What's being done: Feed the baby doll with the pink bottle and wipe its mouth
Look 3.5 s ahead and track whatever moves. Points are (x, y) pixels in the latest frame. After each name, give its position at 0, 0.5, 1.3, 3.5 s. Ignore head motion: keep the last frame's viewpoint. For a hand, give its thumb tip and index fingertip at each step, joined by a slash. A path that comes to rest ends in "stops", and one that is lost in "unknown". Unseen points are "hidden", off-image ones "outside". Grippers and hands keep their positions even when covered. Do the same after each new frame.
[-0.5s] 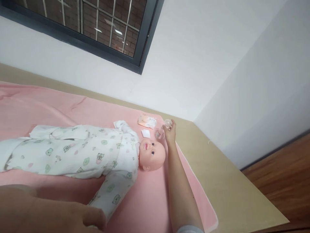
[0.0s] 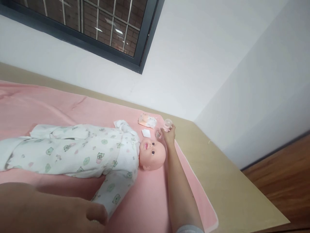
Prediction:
pink baby bottle: (162, 131) (163, 125) (132, 117) hidden
clear bottle cap: (168, 124) (170, 119) (145, 107) (162, 136)
right hand: (162, 129)/(170, 124) (164, 121)/(171, 119) (132, 117)/(142, 105) (165, 131)/(169, 130)

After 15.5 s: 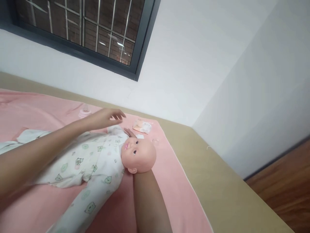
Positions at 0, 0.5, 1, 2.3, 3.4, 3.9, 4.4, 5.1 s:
white wipe: (140, 137) hidden hidden (139, 138) (126, 126) (122, 144) (125, 150) (125, 147)
left hand: (123, 122)/(124, 118) (148, 143)/(140, 146) (150, 146)/(147, 151) (130, 134)/(135, 133) (129, 129)/(133, 118) (129, 145)/(124, 145) (129, 150)/(126, 150) (129, 145)/(125, 147)

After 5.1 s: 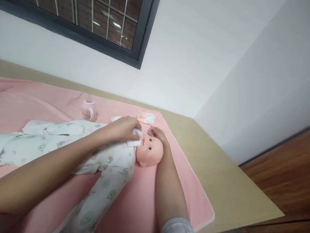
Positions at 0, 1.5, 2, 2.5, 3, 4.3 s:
white wipe: (135, 139) (142, 139) (143, 138) (138, 141) (136, 141) (142, 140)
left hand: (138, 137)/(134, 139) (143, 139)/(146, 140) (142, 136)/(144, 138) (139, 141)/(142, 143) (137, 140)/(141, 142) (144, 140)/(146, 141)

